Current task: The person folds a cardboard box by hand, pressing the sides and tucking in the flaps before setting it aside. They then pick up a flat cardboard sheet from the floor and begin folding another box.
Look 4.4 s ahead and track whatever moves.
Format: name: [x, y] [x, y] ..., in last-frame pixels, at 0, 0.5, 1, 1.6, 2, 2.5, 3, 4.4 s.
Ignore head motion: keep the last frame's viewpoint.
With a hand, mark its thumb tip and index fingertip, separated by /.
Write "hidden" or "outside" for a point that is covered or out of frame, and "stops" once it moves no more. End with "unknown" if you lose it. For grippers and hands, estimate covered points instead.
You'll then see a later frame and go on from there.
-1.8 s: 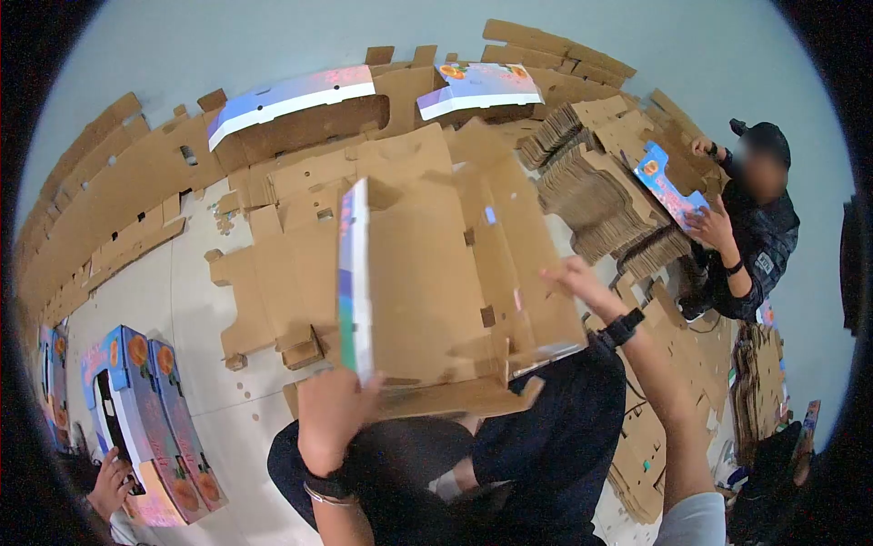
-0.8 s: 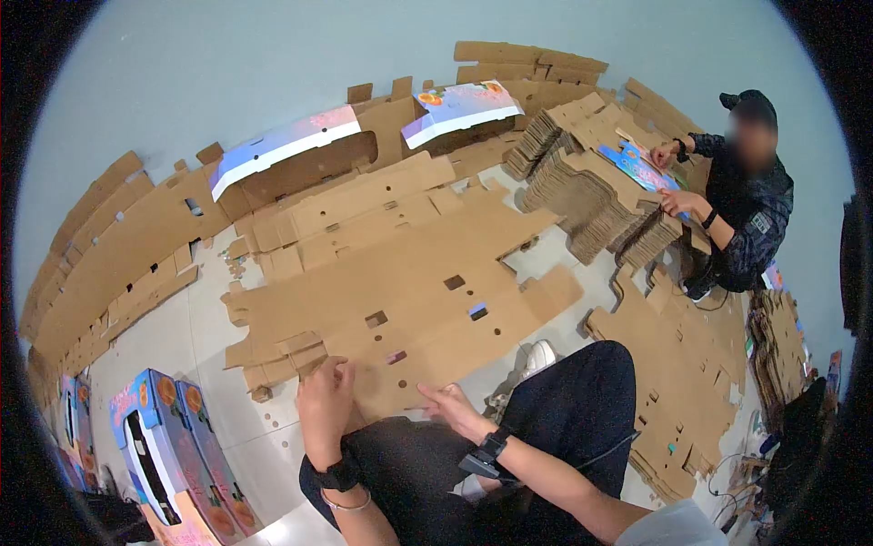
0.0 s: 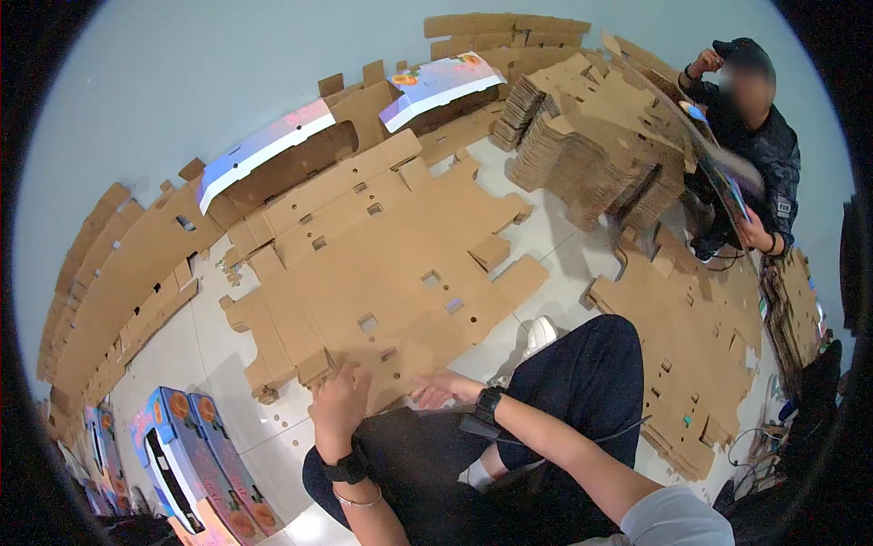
printed cardboard fruit box: [382, 280] [324, 287] stops
printed cardboard fruit box: [180, 467] [180, 467] [180, 466] [159, 409] [293, 196] [417, 297] [410, 310] [423, 300]
left hand: [366, 374]/[356, 368] [370, 375]/[358, 368] [188, 471]/[171, 471] [176, 454]/[186, 464] [318, 258]/[311, 279] [407, 327]/[396, 310] [374, 339]/[365, 343] [404, 357]/[377, 363]
right hand: [418, 373]/[413, 390] [484, 315]/[486, 299] [468, 380]/[455, 359] [483, 445]/[455, 427] [433, 346]/[418, 285] [474, 311]/[478, 313] [465, 321]/[474, 335] [450, 244]/[455, 245]

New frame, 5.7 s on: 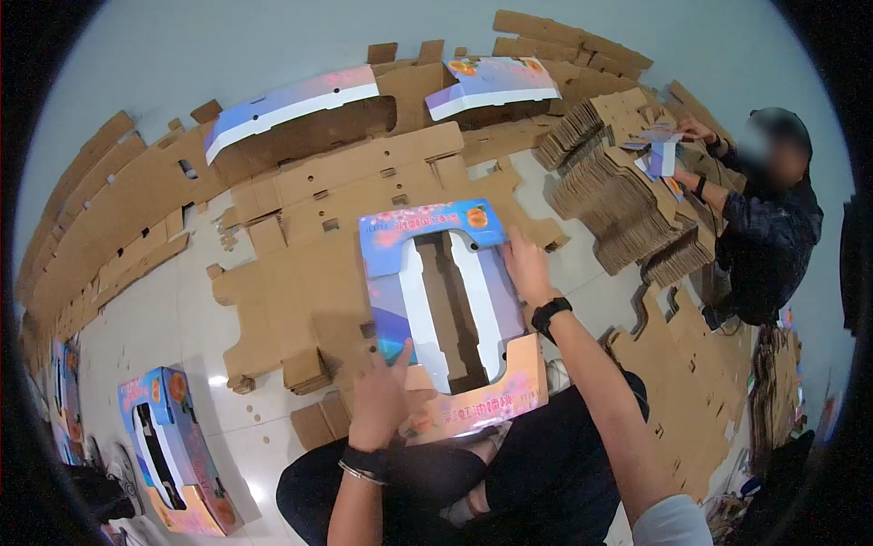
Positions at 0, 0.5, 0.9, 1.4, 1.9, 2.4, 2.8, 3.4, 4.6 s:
printed cardboard fruit box: [447, 317] [449, 325] [444, 303] [438, 311] [468, 307] [488, 302] [473, 301] [467, 261] [415, 283]
left hand: [433, 396]/[406, 345] [434, 391]/[408, 339] [430, 386]/[405, 343] [435, 386]/[410, 334] [480, 368]/[467, 355] [443, 353]/[425, 367] [383, 372]/[361, 351] [172, 381]/[171, 357] [371, 368]/[360, 347]
right hand: [506, 248]/[511, 239] [446, 261]/[425, 238] [369, 282]/[372, 275] [418, 255]/[400, 237] [492, 325]/[497, 316] [557, 289]/[559, 296] [569, 315]/[567, 312] [578, 312]/[553, 292] [431, 387]/[427, 390]

